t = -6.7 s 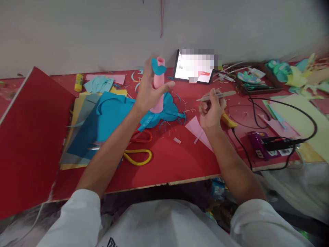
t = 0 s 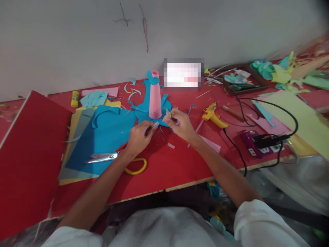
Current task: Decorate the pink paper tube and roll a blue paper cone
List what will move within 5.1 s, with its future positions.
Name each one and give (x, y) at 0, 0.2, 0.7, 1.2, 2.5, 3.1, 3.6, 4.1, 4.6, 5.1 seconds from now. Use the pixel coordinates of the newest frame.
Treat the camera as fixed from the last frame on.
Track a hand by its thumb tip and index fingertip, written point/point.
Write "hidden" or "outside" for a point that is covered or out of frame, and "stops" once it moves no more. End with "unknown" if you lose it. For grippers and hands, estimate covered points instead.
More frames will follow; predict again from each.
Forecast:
white pen: (169, 115) (170, 117) (170, 116) (169, 116) (187, 115) (193, 121) (191, 120) (201, 119) (201, 94) (180, 109)
left hand: (156, 126)/(155, 127) (157, 127)/(158, 127) (157, 126)/(158, 126) (157, 127)/(158, 125) (170, 141)/(171, 135) (174, 145)/(176, 136) (175, 145)/(175, 137) (163, 130)/(165, 124) (158, 110)/(152, 98) (150, 112)/(142, 98)
right hand: (164, 118)/(166, 124) (164, 118)/(164, 122) (170, 111)/(166, 117) (170, 111)/(166, 118) (190, 114)/(183, 105) (181, 124)/(180, 126) (180, 124)/(179, 127) (189, 119)/(189, 122) (191, 90)/(186, 101) (168, 109)/(169, 113)

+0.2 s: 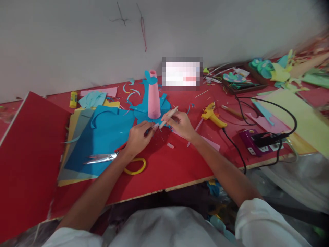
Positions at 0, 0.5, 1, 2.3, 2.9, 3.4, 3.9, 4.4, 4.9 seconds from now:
white pen: (169, 117) (169, 116) (168, 116) (185, 115) (192, 120) (190, 120) (199, 119) (199, 94) (179, 109)
left hand: (156, 127)/(157, 127) (156, 126)/(157, 126) (156, 127)/(157, 125) (169, 141)/(170, 135) (173, 144)/(175, 136) (174, 145)/(174, 137) (162, 130)/(164, 124) (156, 110)/(151, 98) (149, 112)/(140, 98)
right hand: (163, 118)/(163, 122) (168, 111)/(165, 117) (168, 111)/(165, 118) (188, 113)/(181, 105) (180, 124)/(178, 126) (179, 124)/(178, 126) (188, 119)/(187, 122) (189, 90)/(185, 101) (166, 109)/(168, 112)

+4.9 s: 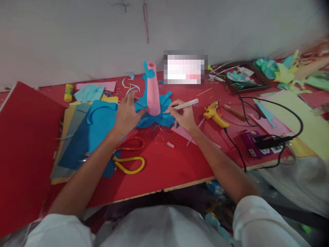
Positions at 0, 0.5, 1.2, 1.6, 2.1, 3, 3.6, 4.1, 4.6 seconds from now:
white pen: (182, 106) (186, 102) (177, 109) (168, 111) stops
left hand: (149, 109)/(140, 94) (155, 107)/(152, 92) (150, 114)/(143, 105) (154, 129)/(155, 123) (153, 129)/(153, 125) stops
right hand: (168, 106)/(169, 110) (173, 101)/(174, 106) (164, 111)/(166, 114) (157, 115)/(159, 116) stops

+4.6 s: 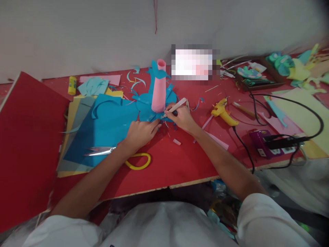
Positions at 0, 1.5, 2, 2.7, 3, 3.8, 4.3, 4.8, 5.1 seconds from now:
pink paper tube with blue flower base: (159, 90) (161, 85) (165, 81) (163, 85) stops
white pen: (175, 107) (200, 102) (193, 101) (178, 108) stops
left hand: (158, 125)/(157, 121) (166, 95)/(163, 73) (169, 92)/(156, 71) (152, 122)/(160, 117) (152, 122)/(161, 117) (154, 123)/(162, 120) stops
right hand: (164, 111)/(166, 114) (186, 97)/(186, 104) (178, 100)/(180, 106) (167, 111)/(169, 113) (167, 111)/(170, 113) (170, 112)/(173, 114) stops

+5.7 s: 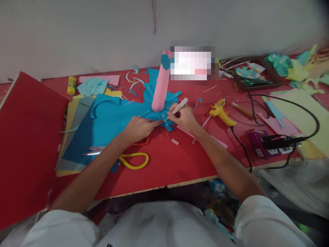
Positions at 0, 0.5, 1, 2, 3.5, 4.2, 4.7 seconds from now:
pink paper tube with blue flower base: (161, 84) (161, 84) (156, 75) (151, 81) (156, 83) stops
white pen: (177, 108) (189, 104) (196, 103) (199, 104) (174, 106) stops
left hand: (152, 125)/(161, 122) (152, 109)/(151, 97) (161, 93)/(153, 78) (158, 96)/(154, 75) (155, 125)/(158, 122) stops
right hand: (167, 114)/(172, 116) (177, 104)/(179, 109) (184, 99)/(185, 106) (186, 99)/(186, 106) (164, 110)/(166, 111) stops

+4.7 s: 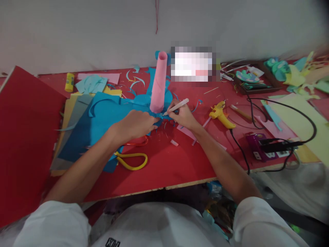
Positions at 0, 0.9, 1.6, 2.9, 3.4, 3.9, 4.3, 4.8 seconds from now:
pink paper tube with blue flower base: (159, 85) (159, 85) (159, 85) (155, 83) (152, 81) (153, 88) (157, 85) (156, 87)
white pen: (176, 107) (175, 106) (176, 106) (201, 101) (199, 101) (200, 102) (194, 103) (177, 110)
left hand: (155, 126)/(158, 123) (156, 126)/(157, 123) (156, 126)/(157, 123) (160, 99)/(158, 81) (157, 99)/(153, 80) (157, 110)/(158, 90) (160, 108)/(158, 87) (155, 128)/(157, 122)
right hand: (165, 112)/(169, 112) (165, 110)/(167, 111) (165, 110)/(168, 111) (188, 97)/(189, 100) (186, 97)/(187, 101) (187, 97)/(187, 101) (181, 101)/(182, 105) (166, 112)/(168, 112)

